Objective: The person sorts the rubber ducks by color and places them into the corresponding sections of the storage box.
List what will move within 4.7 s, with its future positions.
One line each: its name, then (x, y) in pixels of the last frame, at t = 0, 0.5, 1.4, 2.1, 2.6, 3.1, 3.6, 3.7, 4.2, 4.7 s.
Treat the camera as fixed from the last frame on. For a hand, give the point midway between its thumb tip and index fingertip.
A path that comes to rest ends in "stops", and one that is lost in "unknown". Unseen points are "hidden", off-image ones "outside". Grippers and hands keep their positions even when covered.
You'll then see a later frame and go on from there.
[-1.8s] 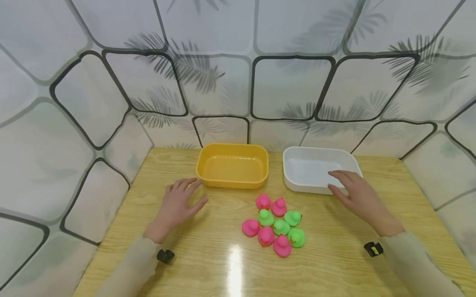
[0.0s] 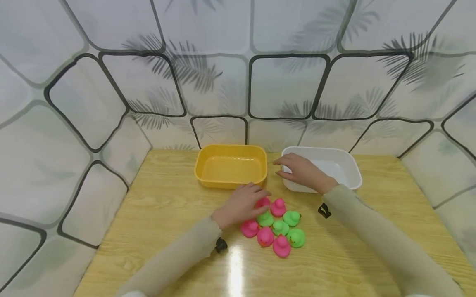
pink rubber duck: (278, 208) (278, 208) (279, 208) (263, 188) (243, 172) (230, 162) (223, 157) (221, 157) (215, 154) (214, 160)
left hand: (271, 201) (281, 203) (282, 204) (265, 185) (244, 168) (231, 159) (224, 154) (222, 155) (215, 151) (216, 153)
right hand: (275, 169) (268, 170) (268, 171) (265, 168) stops

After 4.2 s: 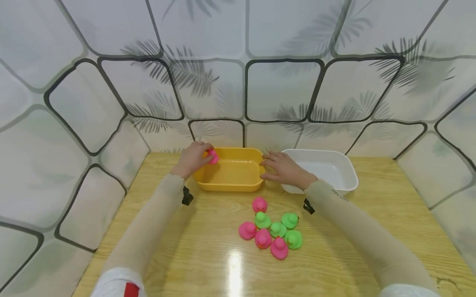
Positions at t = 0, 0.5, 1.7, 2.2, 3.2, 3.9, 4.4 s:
pink rubber duck: (213, 157) (212, 162) (216, 167) stops
pink rubber duck: (248, 230) (248, 230) (248, 230) (248, 230) (248, 230) (243, 218) (234, 195)
left hand: (213, 154) (213, 155) (237, 200) (250, 224) (252, 229) (248, 217) (238, 195)

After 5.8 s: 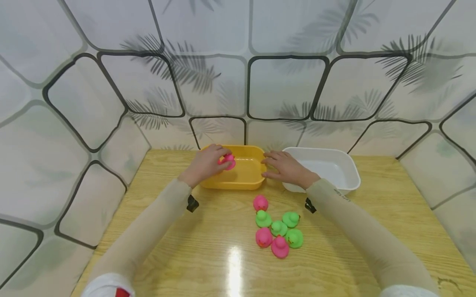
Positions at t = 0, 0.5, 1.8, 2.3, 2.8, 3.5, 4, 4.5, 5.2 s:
pink rubber duck: (228, 162) (255, 167) stops
pink rubber duck: (264, 238) (264, 238) (264, 238) (264, 238) (264, 238) (265, 238) (265, 238) (259, 236) (252, 228)
left hand: (232, 160) (230, 161) (247, 191) (258, 214) (265, 233) (267, 240) (267, 240) (260, 238) (253, 229)

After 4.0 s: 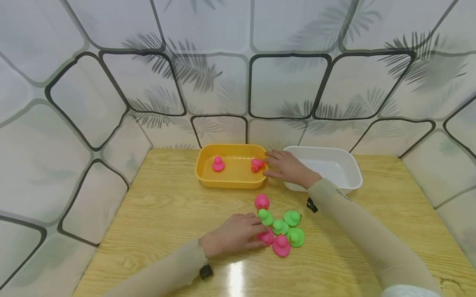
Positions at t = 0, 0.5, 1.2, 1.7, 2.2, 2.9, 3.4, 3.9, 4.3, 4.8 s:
pink rubber duck: (266, 237) (261, 235) (254, 227) (248, 218) (244, 208) (241, 194) (240, 188) (239, 183) (237, 181) (235, 175)
left hand: (268, 239) (261, 237) (254, 228) (249, 219) (244, 210) (241, 196) (240, 188) (239, 185) (238, 183) (236, 176)

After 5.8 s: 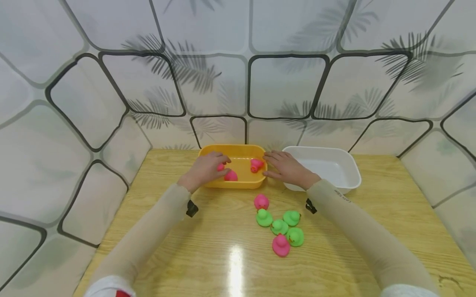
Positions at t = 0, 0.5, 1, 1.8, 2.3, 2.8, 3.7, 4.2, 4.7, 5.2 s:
pink rubber duck: (262, 202) (262, 202) (262, 202) (262, 202) (262, 203) (262, 202) (252, 205) (248, 205) (243, 198) (240, 182)
left hand: (231, 168) (237, 176) (248, 190) (261, 204) (263, 205) (263, 204) (253, 206) (250, 207) (244, 199) (242, 182)

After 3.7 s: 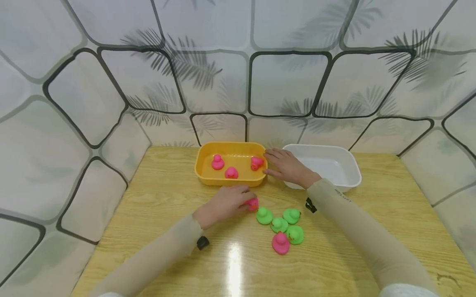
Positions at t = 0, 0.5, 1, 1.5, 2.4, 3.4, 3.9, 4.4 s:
pink rubber duck: (252, 204) (248, 203) (243, 197) (241, 180) (230, 161) (215, 172) stops
left hand: (254, 204) (250, 205) (245, 197) (242, 180) (232, 162) (228, 167) (239, 184) (262, 213)

